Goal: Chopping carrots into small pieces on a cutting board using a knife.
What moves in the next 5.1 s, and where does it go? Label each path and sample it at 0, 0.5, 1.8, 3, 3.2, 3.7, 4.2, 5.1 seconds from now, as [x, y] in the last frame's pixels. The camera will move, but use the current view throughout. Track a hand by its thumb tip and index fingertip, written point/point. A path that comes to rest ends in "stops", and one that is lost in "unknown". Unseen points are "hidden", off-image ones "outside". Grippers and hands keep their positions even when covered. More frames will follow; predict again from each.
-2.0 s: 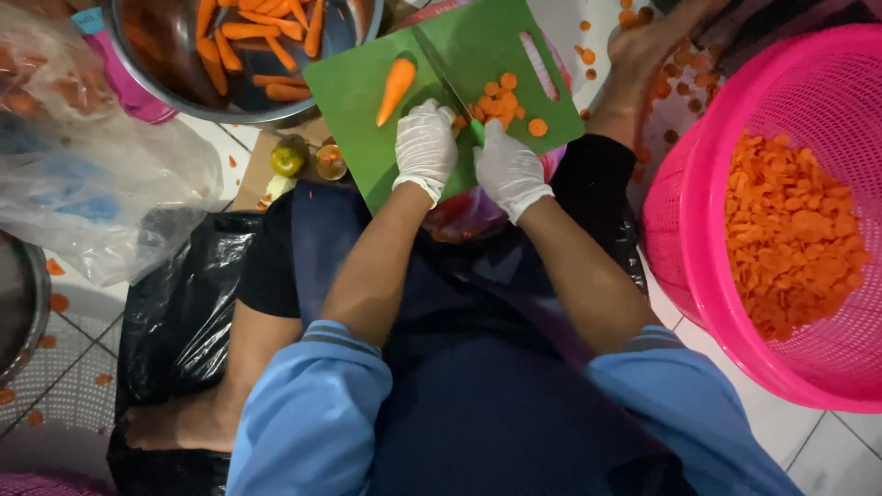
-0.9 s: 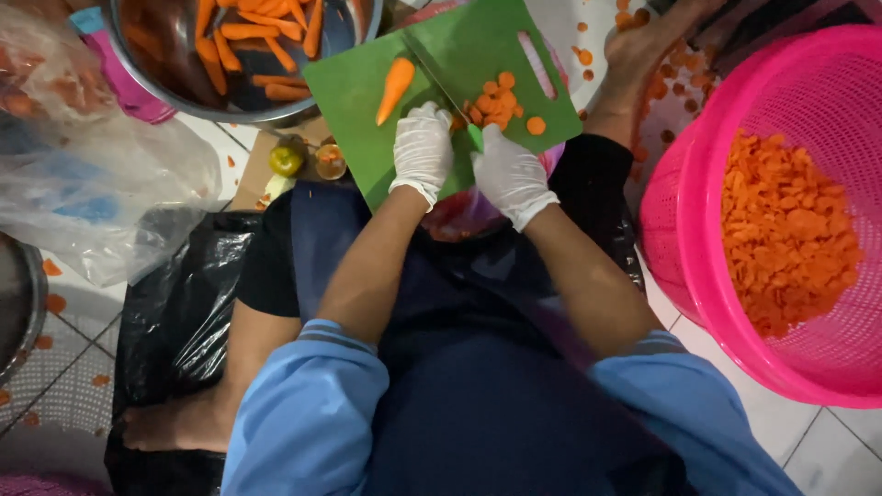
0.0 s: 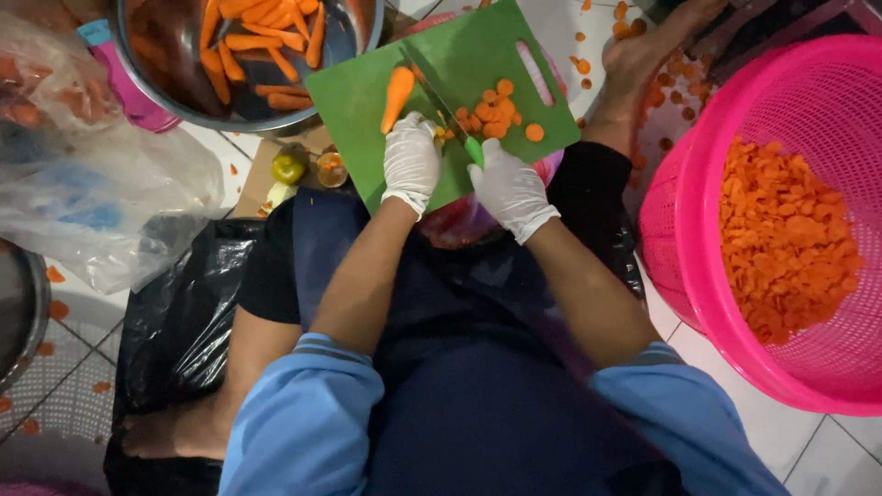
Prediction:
green-handled kitchen knife: [453, 118] [465, 129] [526, 136] [516, 130] [527, 134] [538, 133] [528, 134] [507, 126]
peeled tapered carrot: [397, 96] [397, 96] [397, 96] [397, 96] [397, 96] [397, 95] [412, 108] [416, 115]
left hand: [441, 139]/[437, 129] [449, 135]/[440, 131] [462, 120]/[450, 68] [510, 121]/[499, 85] [498, 114]/[492, 78] [397, 92]/[365, 40] [414, 119]/[401, 84] [420, 127]/[404, 90]
right hand: [475, 170]/[490, 156] [485, 174]/[496, 170] [527, 181]/[533, 172] [528, 183]/[536, 178] [529, 173]/[527, 177] [540, 178]/[547, 171] [533, 172]/[544, 159] [530, 170]/[547, 172]

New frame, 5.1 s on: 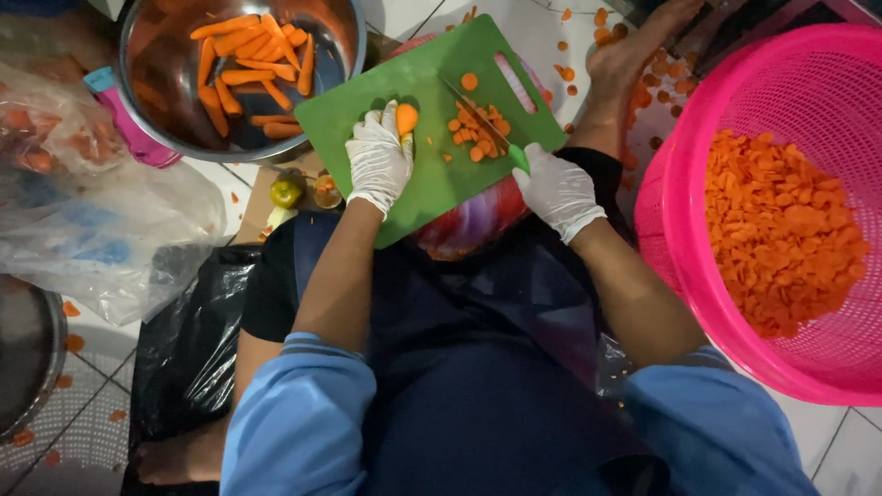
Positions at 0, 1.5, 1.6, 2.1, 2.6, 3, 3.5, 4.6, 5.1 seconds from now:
green-handled kitchen knife: [491, 128] [494, 133] [493, 135] [482, 155] [524, 129] [457, 155] [445, 159] [495, 126] [545, 176]
peeled tapered carrot: [404, 125] [388, 128] [388, 128] [405, 115] [414, 131] [412, 153] [415, 151] [422, 152] [391, 160]
left hand: [409, 137]/[391, 104] [490, 90]/[488, 52] [491, 88]/[486, 50] [405, 118]/[374, 80] [410, 149]/[407, 116] [423, 166]/[411, 133] [424, 165]/[408, 140] [430, 150]/[419, 127] [450, 157]/[435, 133]
right hand: [516, 169]/[535, 169] [517, 169]/[530, 163] [515, 168]/[528, 161] [506, 192]/[511, 173] [534, 175]/[546, 174] [472, 204]/[486, 190] [465, 207]/[475, 195] [502, 178]/[507, 171] [525, 219]/[528, 217]

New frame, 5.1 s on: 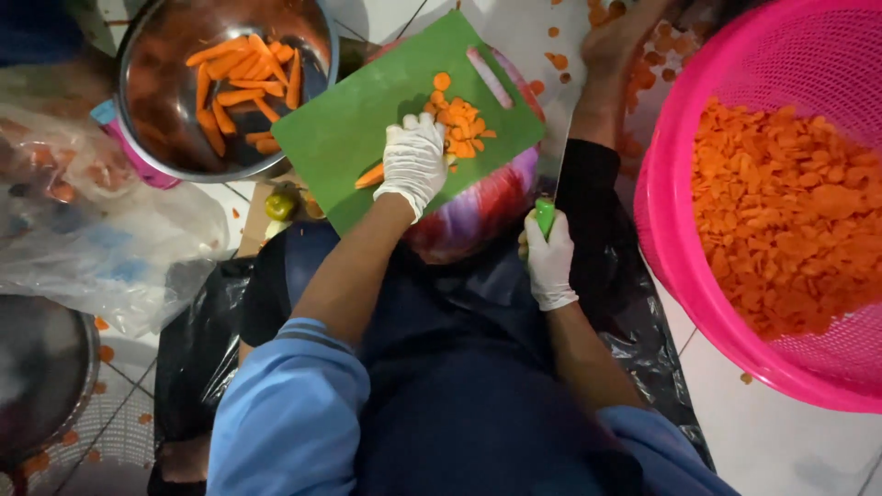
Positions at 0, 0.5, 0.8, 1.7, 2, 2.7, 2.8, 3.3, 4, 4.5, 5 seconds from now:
green-handled kitchen knife: [550, 172] [559, 170] [563, 171] [437, 176] [462, 167] [431, 170] [429, 167] [424, 156] [434, 147] stops
peeled tapered carrot: [378, 174] [378, 174] [378, 174] [398, 160] [393, 162] [400, 154] [402, 154] [405, 153] [408, 151] [412, 154] [415, 154]
left hand: [450, 159]/[434, 136] [508, 17]/outside [419, 91]/[407, 68] [408, 180]/[396, 141] [395, 168]/[392, 152] [411, 161]/[393, 150] [411, 161]/[394, 152] [413, 159]/[397, 156] [414, 154]/[399, 153] stops
right hand: [531, 219]/[535, 216] [537, 222]/[539, 217] [538, 220]/[541, 217] [449, 227]/[463, 206] [465, 220]/[482, 201] [446, 220]/[457, 196] [446, 220]/[458, 195] [444, 209]/[456, 197] [452, 199]/[470, 183] [442, 195]/[456, 184] [451, 203]/[468, 190]

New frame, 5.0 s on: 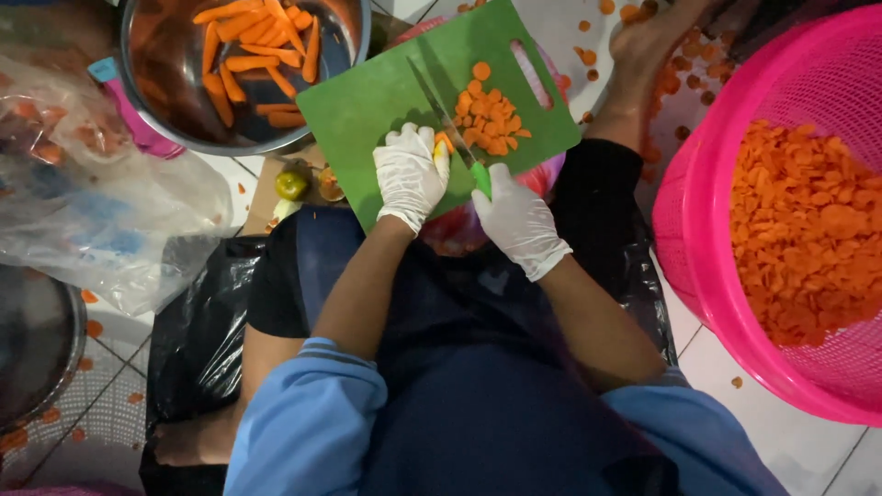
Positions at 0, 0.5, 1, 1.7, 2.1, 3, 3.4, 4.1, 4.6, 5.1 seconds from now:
right hand: [477, 197]/[494, 185] [468, 186]/[481, 173] [477, 197]/[495, 182] [479, 194]/[496, 181] [477, 197]/[495, 182] [474, 186]/[490, 175] [474, 195]/[492, 180] [474, 178]/[491, 160] [472, 192]/[489, 182] [474, 187]/[492, 178]

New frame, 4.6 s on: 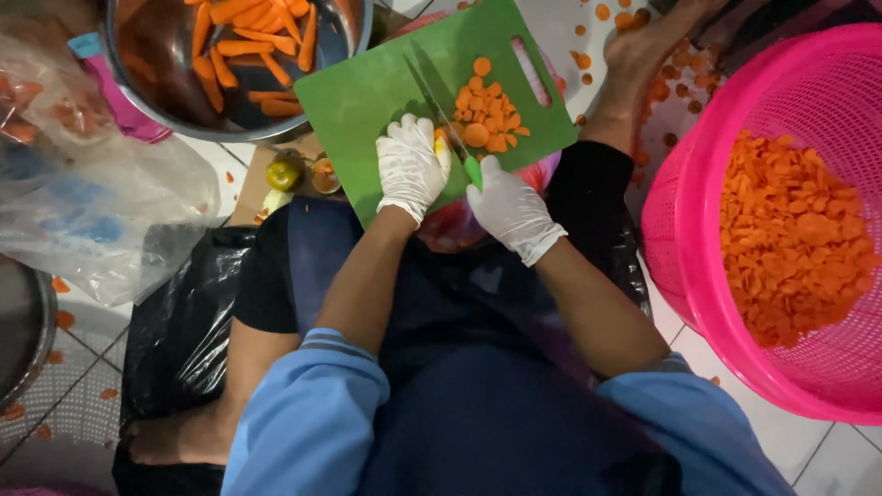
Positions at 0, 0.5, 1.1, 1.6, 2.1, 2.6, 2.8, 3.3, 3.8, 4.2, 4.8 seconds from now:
green-handled kitchen knife: [452, 134] [455, 132] [446, 138] [503, 127] [535, 153] [533, 158] [536, 160] [536, 164] [534, 167] [518, 174] [473, 167]
peeled tapered carrot: [440, 136] [439, 136] [437, 137] [442, 145] [431, 152] [420, 159] [416, 162] [416, 162] [416, 162] [416, 162] [448, 140]
left hand: [443, 144]/[426, 139] [442, 142]/[424, 135] [442, 144]/[425, 138] [437, 123]/[429, 109] [457, 113]/[455, 91] [458, 110]/[461, 100] [456, 102]/[461, 88] [459, 157]/[454, 132] [455, 150]/[445, 141] [430, 112]/[424, 105] [445, 130]/[432, 132]
right hand: [471, 190]/[487, 180] [473, 185]/[491, 177] [467, 191]/[483, 179] [512, 179]/[512, 175] [535, 210]/[533, 206] [532, 214]/[530, 214] [532, 216]/[533, 218] [528, 220]/[530, 223] [528, 225]/[530, 230] [519, 231]/[523, 233] [481, 222]/[495, 212]

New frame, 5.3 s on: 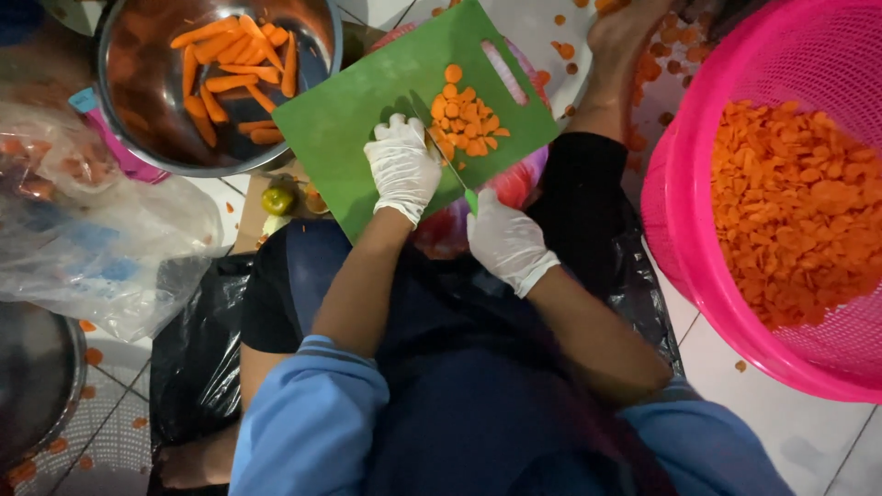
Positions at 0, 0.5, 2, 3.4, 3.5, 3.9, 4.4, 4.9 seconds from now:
green-handled kitchen knife: [449, 165] [460, 154] [460, 141] [431, 135] [425, 115] [439, 133] [440, 142] [422, 120]
left hand: [431, 147]/[418, 139] [433, 141]/[421, 139] [422, 166]/[409, 137] [431, 163]/[413, 139] [430, 158]/[413, 134] [431, 160]/[411, 146] [430, 160]/[412, 149] [425, 157]/[409, 145]
right hand: [472, 215]/[486, 207] [481, 204]/[499, 201] [479, 190]/[496, 182] [453, 176]/[467, 165] [449, 170]/[464, 161] [462, 186]/[482, 176] [460, 191]/[480, 181] [444, 169]/[461, 155]

